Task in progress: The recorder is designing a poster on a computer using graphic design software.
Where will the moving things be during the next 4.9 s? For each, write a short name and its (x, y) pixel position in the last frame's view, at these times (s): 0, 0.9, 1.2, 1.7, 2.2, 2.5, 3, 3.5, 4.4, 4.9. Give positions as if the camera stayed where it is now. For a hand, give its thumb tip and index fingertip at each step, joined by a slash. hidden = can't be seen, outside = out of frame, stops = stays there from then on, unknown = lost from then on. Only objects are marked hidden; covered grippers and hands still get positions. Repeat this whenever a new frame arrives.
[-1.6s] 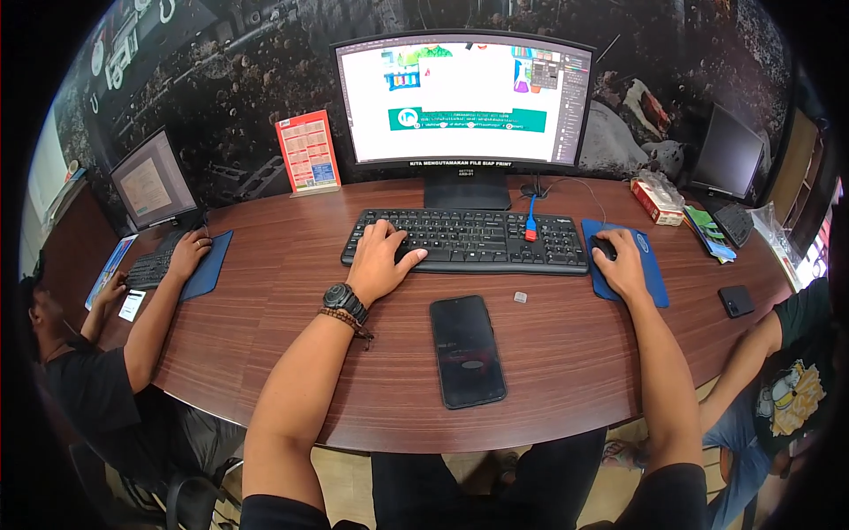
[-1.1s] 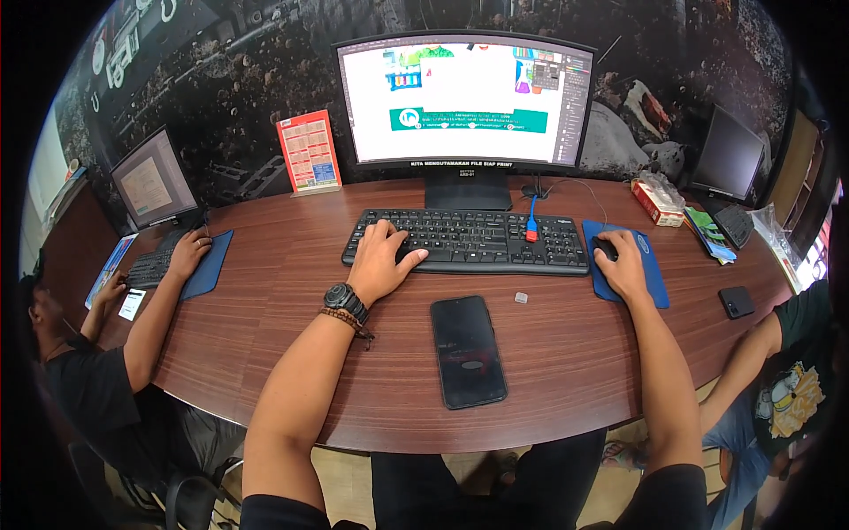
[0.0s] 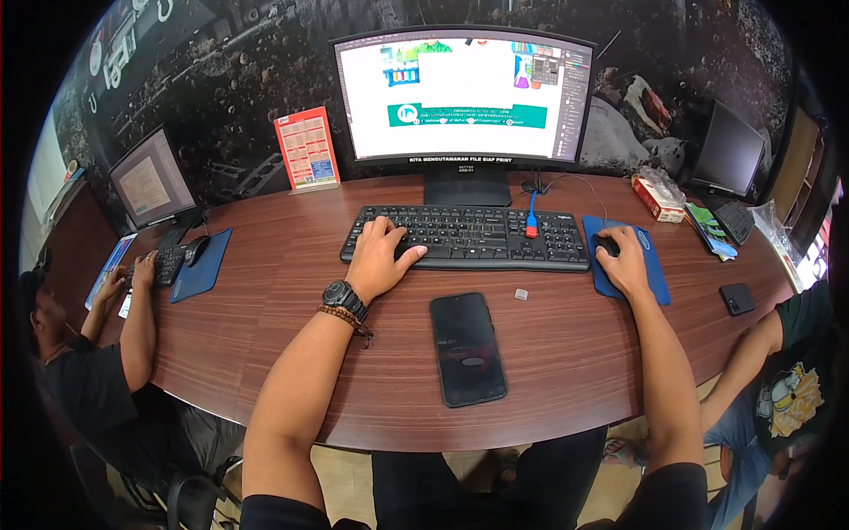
left hand: (422, 251)/(402, 231) (420, 248)/(380, 214) (421, 248)/(381, 216) (420, 247)/(382, 220) (419, 249)/(393, 218) (422, 252)/(404, 225) stops

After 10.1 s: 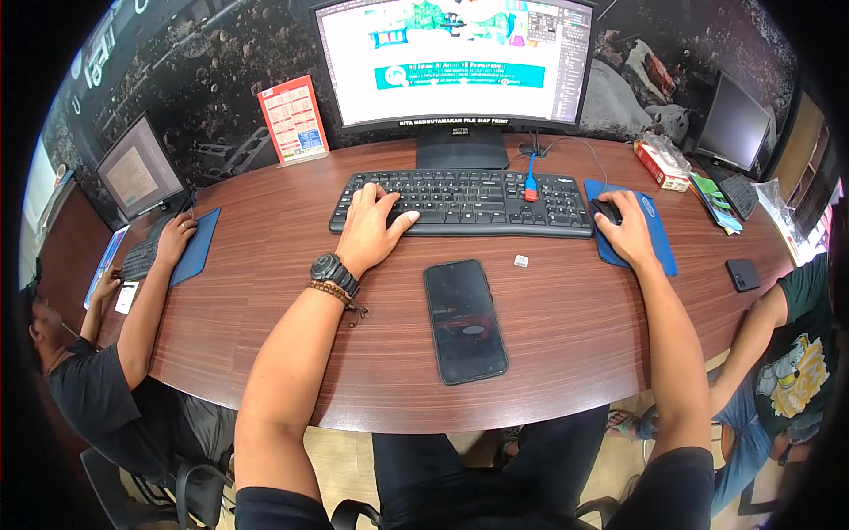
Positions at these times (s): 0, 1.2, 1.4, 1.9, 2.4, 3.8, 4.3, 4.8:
left hand: (413, 215)/(394, 196) (397, 217)/(384, 200) (398, 214)/(384, 196) (397, 213)/(383, 195) (393, 212)/(380, 195) (412, 216)/(395, 196) (397, 211)/(367, 196) (403, 216)/(390, 201)
right hand: (601, 217)/(604, 199) (623, 188)/(658, 173) (689, 196)/(728, 211) (717, 212)/(756, 234) (653, 192)/(667, 184) (596, 209)/(608, 185) (604, 212)/(608, 192) (603, 211)/(606, 191)

